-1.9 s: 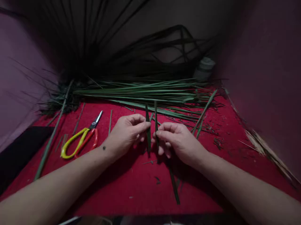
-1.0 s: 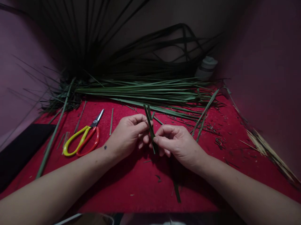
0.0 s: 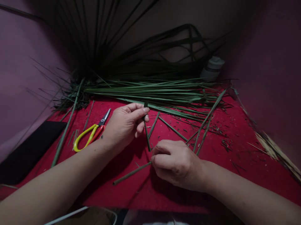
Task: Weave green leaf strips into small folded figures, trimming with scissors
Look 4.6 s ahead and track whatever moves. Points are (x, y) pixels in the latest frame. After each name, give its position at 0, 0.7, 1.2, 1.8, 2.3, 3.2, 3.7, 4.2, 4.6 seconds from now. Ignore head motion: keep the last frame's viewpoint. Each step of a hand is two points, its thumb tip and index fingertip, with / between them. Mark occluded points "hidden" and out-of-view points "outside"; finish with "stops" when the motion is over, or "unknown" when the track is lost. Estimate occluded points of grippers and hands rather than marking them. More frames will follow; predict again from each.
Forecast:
tapered green leaf strip: (147, 128) (158, 136) (155, 141) (165, 130) (164, 127) (165, 132) (170, 127) (169, 131) (171, 129)
narrow green leaf strip: (133, 173) (150, 152) (155, 144) hidden hidden hidden hidden hidden hidden
left hand: (151, 109)/(148, 113) (158, 138)/(158, 143) (166, 133)/(166, 140) (166, 132)/(168, 132) (165, 129)/(168, 118) (162, 135)/(168, 119) (161, 134)/(169, 118) (164, 138)/(172, 121) (160, 138)/(172, 122)
right hand: (156, 164)/(159, 170) (164, 139)/(166, 143) (164, 132)/(165, 133) (172, 123)/(172, 124) (168, 127)/(163, 118) (166, 134)/(165, 133) (177, 119)/(179, 120) (170, 124)/(173, 129) (178, 116)/(183, 121)

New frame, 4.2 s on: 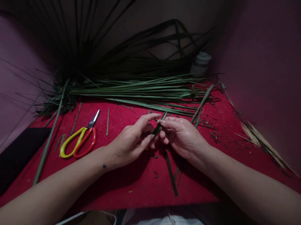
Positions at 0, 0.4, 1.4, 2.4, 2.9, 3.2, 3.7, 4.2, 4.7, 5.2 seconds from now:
tapered green leaf strip: (158, 128) (160, 126) (152, 107) (146, 125) (146, 125) (147, 127) (146, 126) (152, 136) (160, 145) (161, 137)
left hand: (154, 136)/(161, 118) (150, 136)/(161, 120) (147, 116)/(146, 118) (147, 126)/(151, 125) (147, 126)/(152, 125) (147, 133)/(155, 129) (145, 133)/(156, 124) (150, 138)/(163, 132) (153, 143)/(166, 136) (154, 139)/(163, 140)
right hand: (159, 122)/(162, 126) (166, 113)/(171, 118) (160, 122)/(158, 128) (152, 136)/(154, 145) (151, 135)/(151, 144) (152, 134)/(152, 141) (149, 127)/(151, 139) (151, 133)/(150, 141) (155, 131)/(154, 130) (161, 122)/(160, 123)

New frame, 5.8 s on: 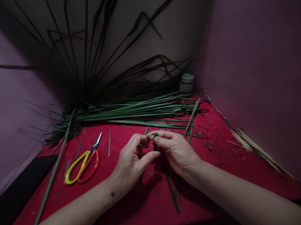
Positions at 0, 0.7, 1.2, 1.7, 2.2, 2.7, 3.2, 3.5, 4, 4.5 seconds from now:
tapered green leaf strip: (155, 142) (155, 140) (148, 147) (150, 141) (147, 149) (153, 148) (154, 148) (152, 143) (148, 146) (149, 152)
left hand: (157, 150)/(153, 146) (152, 150)/(157, 149) (140, 145)/(148, 143) (142, 134)/(148, 142) (147, 147)/(151, 146) (150, 152)/(158, 146) (151, 151)/(159, 145) (152, 146)/(154, 140) (150, 149)/(152, 151) (152, 150)/(152, 164)
right hand: (153, 139)/(151, 137) (155, 138)/(152, 134) (154, 148)/(154, 148) (152, 147)/(153, 153) (147, 153)/(149, 159) (152, 153)/(153, 152) (152, 144)/(153, 146) (149, 146)/(152, 152) (151, 151)/(144, 155) (148, 156)/(143, 160)

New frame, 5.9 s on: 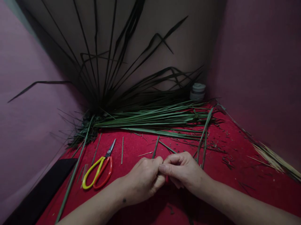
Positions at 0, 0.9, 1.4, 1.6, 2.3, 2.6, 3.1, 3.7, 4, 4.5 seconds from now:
tapered green leaf strip: hidden (159, 167) (160, 166) (160, 165) (166, 153) (165, 157) (163, 156) (160, 158) (162, 157) (159, 155)
left hand: (162, 174)/(160, 177) (163, 170)/(157, 178) (159, 169)/(158, 177) (159, 170)/(158, 176) (156, 157)/(163, 143) (163, 161)/(169, 152) (161, 150)/(164, 149) (155, 144)/(157, 144) (154, 143)/(156, 142) (156, 146)/(152, 152)
right hand: (158, 168)/(164, 180) (158, 170)/(160, 175) (156, 171)/(161, 176) (157, 171)/(163, 178) (168, 150)/(166, 156) (166, 151)/(164, 160) (166, 149)/(162, 162) (166, 153)/(162, 167) (165, 168)/(163, 164) (167, 161)/(158, 153)

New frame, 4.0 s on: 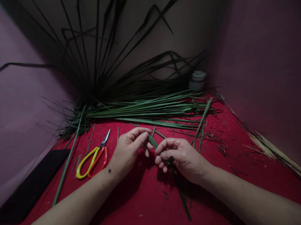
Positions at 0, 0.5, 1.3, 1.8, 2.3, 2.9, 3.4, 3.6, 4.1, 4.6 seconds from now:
tapered green leaf strip: (157, 147) (155, 145) (166, 144) (164, 151) (166, 151) (165, 151) (166, 147) (167, 148) (167, 146) (162, 145)
left hand: (149, 133)/(152, 132) (151, 135)/(147, 142) (158, 139)/(158, 144) (159, 153)/(170, 151) (161, 155)/(169, 151) (159, 155)/(168, 153) (164, 159)/(168, 159) (165, 162)/(171, 164) (166, 160)/(171, 165) (162, 152)/(163, 157)
right hand: (160, 157)/(159, 153) (163, 150)/(154, 143) (166, 139)/(167, 141) (163, 146)/(168, 145) (164, 147)/(169, 145) (164, 147)/(168, 145) (165, 142)/(167, 142) (166, 139)/(167, 140) (164, 138)/(170, 143) (164, 142)/(162, 147)

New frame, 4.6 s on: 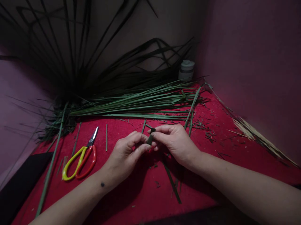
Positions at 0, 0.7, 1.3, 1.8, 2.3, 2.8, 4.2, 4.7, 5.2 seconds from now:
tapered green leaf strip: (150, 138) (148, 139) (150, 139) (152, 136) (152, 135) (151, 136) (148, 142) (148, 144) (145, 140)
left hand: (151, 145)/(152, 149) (150, 145)/(149, 146) (153, 146)/(149, 149) (150, 140)/(151, 141) (153, 141)/(152, 148) (152, 142)/(149, 148) (147, 143)/(147, 147) (148, 144)/(146, 149) (144, 139)/(143, 148)
right hand: (151, 134)/(150, 140) (152, 142)/(140, 139) (148, 137)/(147, 145) (153, 128)/(152, 134) (152, 128)/(152, 135) (152, 129)/(152, 136) (149, 144)/(149, 150) (149, 147)/(148, 153) (147, 145)/(146, 148)

